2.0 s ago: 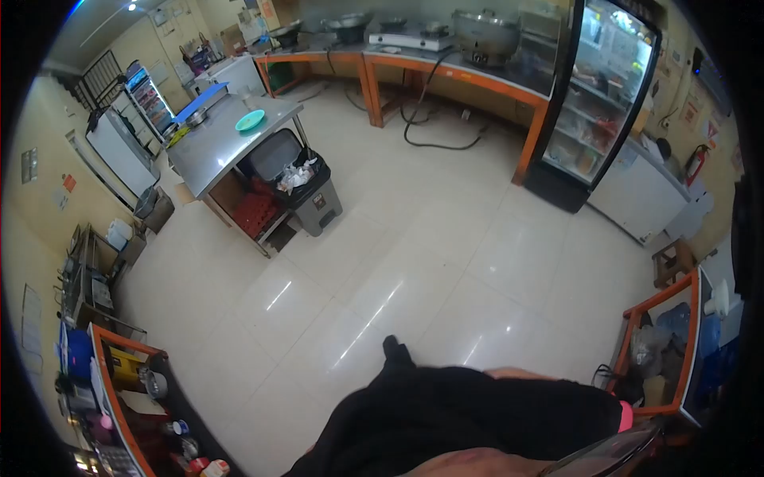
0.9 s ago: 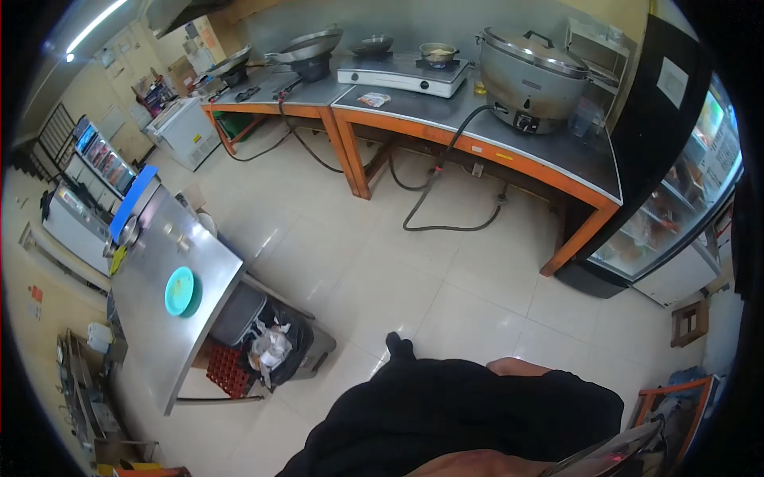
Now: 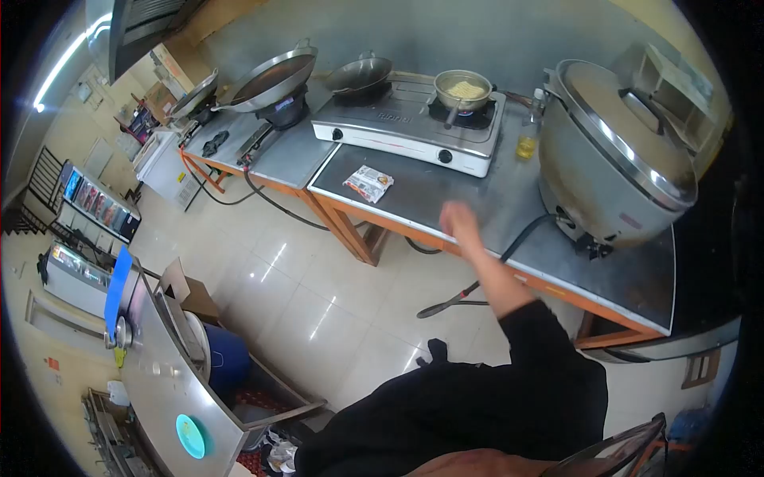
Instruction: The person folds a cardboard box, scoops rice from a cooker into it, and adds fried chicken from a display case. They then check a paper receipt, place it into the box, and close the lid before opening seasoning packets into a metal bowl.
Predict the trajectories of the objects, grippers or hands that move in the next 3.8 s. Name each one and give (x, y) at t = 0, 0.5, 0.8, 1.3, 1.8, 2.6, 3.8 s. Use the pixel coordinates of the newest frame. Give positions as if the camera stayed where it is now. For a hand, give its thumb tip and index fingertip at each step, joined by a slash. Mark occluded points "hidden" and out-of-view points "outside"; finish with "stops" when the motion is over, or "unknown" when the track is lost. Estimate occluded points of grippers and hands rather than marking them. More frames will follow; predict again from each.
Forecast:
left hand: (352, 412)/(346, 412) (362, 388)/(361, 394) (362, 386)/(363, 394) (360, 402)/(367, 413) outside unknown
right hand: (449, 206)/(444, 215) (445, 102)/(443, 108) (449, 110)/(448, 116) (457, 159)/(435, 163) (315, 459)/(321, 462) outside outside

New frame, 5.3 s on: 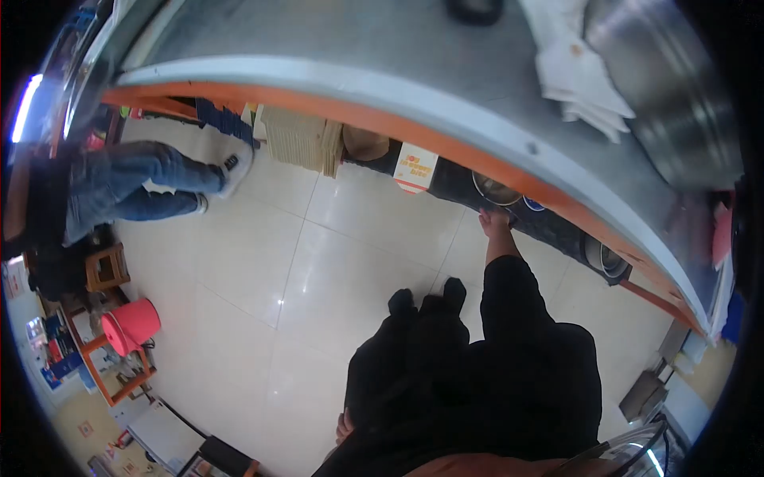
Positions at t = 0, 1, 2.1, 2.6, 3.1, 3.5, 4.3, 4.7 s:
metal mixing bowl: (497, 188) (460, 256) (282, 459) outside outside outside outside outside
metal fork and spoon: hidden (461, 255) outside outside outside outside outside outside
left hand: (362, 420)/(343, 408) (401, 427)/(388, 419) outside (589, 370)/(591, 359) outside outside outside outside
right hand: (493, 205)/(489, 204) (473, 281)/(478, 285) (301, 432)/(298, 423) outside outside outside outside outside

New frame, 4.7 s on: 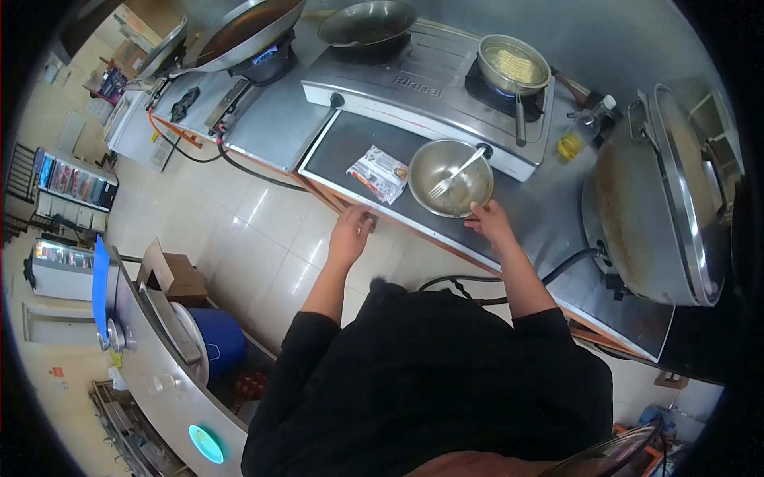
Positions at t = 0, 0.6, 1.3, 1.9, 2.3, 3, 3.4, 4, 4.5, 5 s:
metal fork and spoon: (451, 180) (440, 138) (440, 138) (440, 138) (440, 138) (440, 138) (440, 138) (440, 138) (460, 176) (457, 125)
instant noodle wrapper: (378, 174) (370, 167) (353, 164) (368, 150) (370, 144) (357, 139) (367, 148) (364, 140) stops
silver foil seasoning sachet: hidden hidden hidden (444, 184) (503, 189) stops
clear sauce and oil sachet: hidden hidden hidden (374, 167) (385, 160) (379, 152) (492, 219) stops
left hand: (371, 222)/(369, 209) (363, 167)/(365, 162) (344, 154)/(347, 155) (346, 141)/(350, 140) (349, 143)/(354, 136) (338, 134)/(342, 132) (350, 134)/(351, 133) (421, 148)/(429, 132) (443, 190)/(461, 173) (443, 124)/(456, 124)
right hand: (473, 204)/(474, 210) (390, 192)/(392, 197) (363, 168)/(373, 161) (441, 157)/(451, 150) (403, 150)/(407, 142) (386, 136)/(390, 134) (523, 212)/(528, 217) (559, 284)/(561, 257) (591, 237)/(587, 223) (505, 201)/(517, 202)

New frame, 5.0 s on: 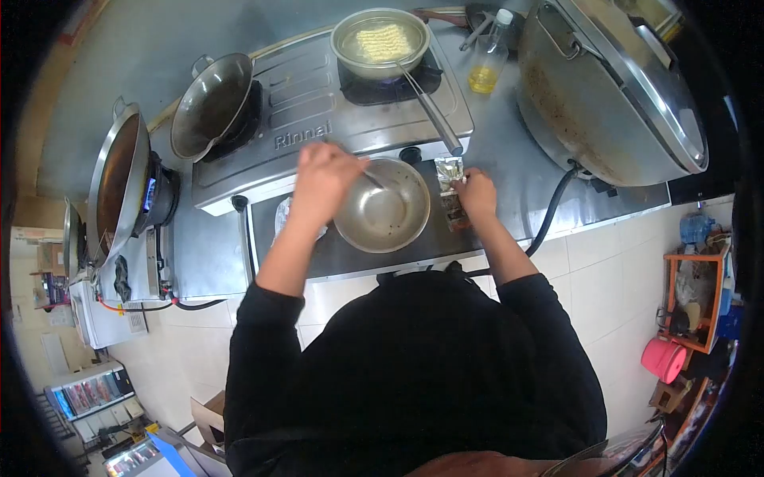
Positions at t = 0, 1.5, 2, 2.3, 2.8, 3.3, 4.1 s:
metal fork and spoon: (371, 178) (309, 129) stops
silver foil seasoning sachet: (449, 174) (508, 284) (492, 322) (370, 239) (359, 244) (369, 241) (380, 226)
left hand: (354, 174)/(366, 164) (345, 237)/(359, 231) (342, 237)/(369, 223) (354, 246)/(380, 213) (355, 220)/(357, 201) (368, 222)/(374, 220) (379, 198)/(383, 198)
right hand: (457, 183)/(468, 175) (550, 245)/(536, 247) (447, 274)/(446, 273) (388, 220)/(393, 220) (384, 229)/(381, 223) (378, 218)/(381, 215) (389, 205)/(390, 200)

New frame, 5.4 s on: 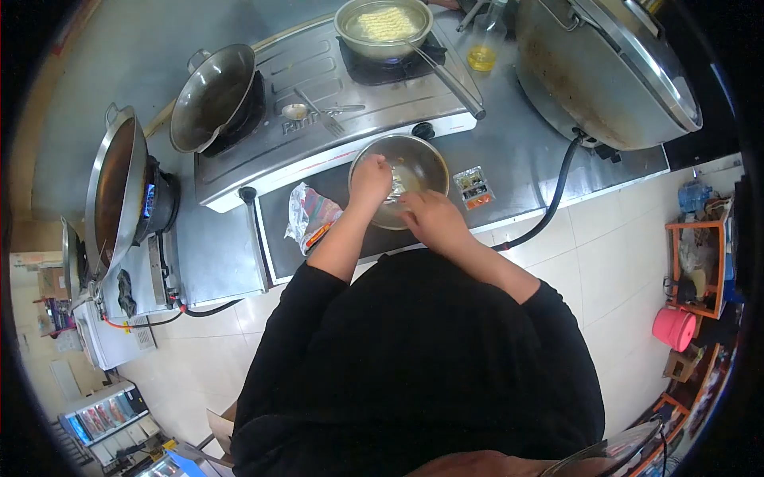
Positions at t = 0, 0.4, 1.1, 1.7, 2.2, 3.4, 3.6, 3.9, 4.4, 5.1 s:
silver foil seasoning sachet: (396, 186) (396, 185) (400, 176) (407, 175) (406, 179) (403, 180) (401, 178) (398, 178) (399, 188) (325, 197)
left hand: (384, 162)/(380, 159) (388, 163)/(373, 156) (394, 188)/(391, 176) (389, 184)/(388, 180) (391, 186)/(388, 183) (403, 179)/(393, 174) (404, 177)/(396, 174) (396, 173)/(397, 165) (396, 186)/(398, 171) (308, 216)/(285, 202)
right hand: (407, 214)/(408, 203) (406, 193)/(408, 190) (416, 180)/(416, 173) (425, 175)/(433, 173) (424, 183)/(424, 181) (446, 186)/(450, 171) (459, 188)/(462, 174) (458, 189)/(460, 176) (412, 188)/(411, 176) (333, 190)/(340, 185)

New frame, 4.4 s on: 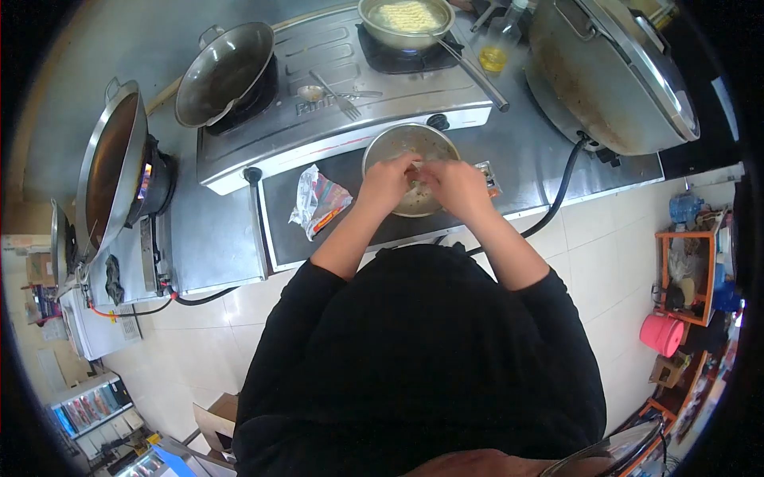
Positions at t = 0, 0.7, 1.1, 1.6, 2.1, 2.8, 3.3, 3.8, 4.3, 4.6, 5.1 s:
silver foil seasoning sachet: (415, 174) (336, 180) (328, 210) (332, 197) stops
clear sauce and oil sachet: (487, 180) (487, 180) (487, 180) (487, 180) (476, 183) (447, 198) (431, 189) (427, 189) (424, 196) (424, 195) (421, 190)
left hand: (412, 173)/(414, 158) (318, 200)/(293, 184) (306, 210)/(299, 199) (309, 210)/(300, 194) (361, 183)/(357, 181) (435, 174)/(438, 173) (425, 175)/(429, 176) (414, 163)/(418, 168) (407, 166)/(408, 174) (413, 164)/(410, 181) (411, 179)/(408, 188)
right hand: (430, 175)/(429, 163) (347, 173)/(353, 169) (316, 196)/(312, 198) (400, 150)/(393, 146) (486, 183)/(492, 182) (448, 178)/(449, 176) (441, 177)/(437, 170) (437, 171)/(436, 167) (440, 179)/(438, 175) (435, 174)/(435, 173) (431, 172)/(432, 171)

